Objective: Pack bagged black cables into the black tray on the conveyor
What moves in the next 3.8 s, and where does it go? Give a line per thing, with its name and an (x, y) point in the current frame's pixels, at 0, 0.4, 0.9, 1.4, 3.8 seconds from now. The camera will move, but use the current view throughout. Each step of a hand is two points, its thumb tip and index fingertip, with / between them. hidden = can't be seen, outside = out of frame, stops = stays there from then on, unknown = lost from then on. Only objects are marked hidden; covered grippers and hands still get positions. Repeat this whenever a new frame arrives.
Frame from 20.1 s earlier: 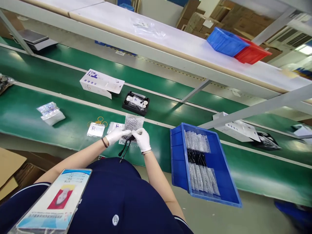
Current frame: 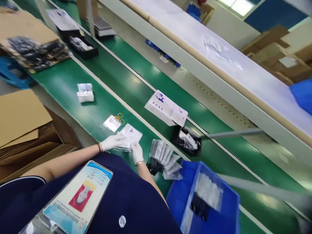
black cable in bubble bag: (155, 153) (154, 151) (150, 148) (143, 138) (148, 153)
white leaflet in clear bag: (125, 142) (119, 142) (128, 143) (132, 145) (130, 154)
left hand: (122, 143)/(123, 139) (119, 138)/(120, 139) (132, 140)/(132, 140) (144, 137)/(145, 137) (130, 153)/(134, 151)
right hand: (132, 145)/(132, 147) (153, 153)/(158, 153) (151, 148)/(161, 147) (146, 143)/(146, 142) (147, 155)/(149, 152)

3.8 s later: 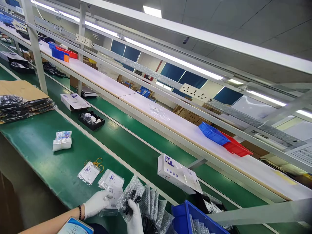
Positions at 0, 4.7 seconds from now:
left hand: (111, 204)/(116, 201) (108, 187)/(112, 180)
right hand: (131, 202)/(132, 198) (120, 190)/(118, 194)

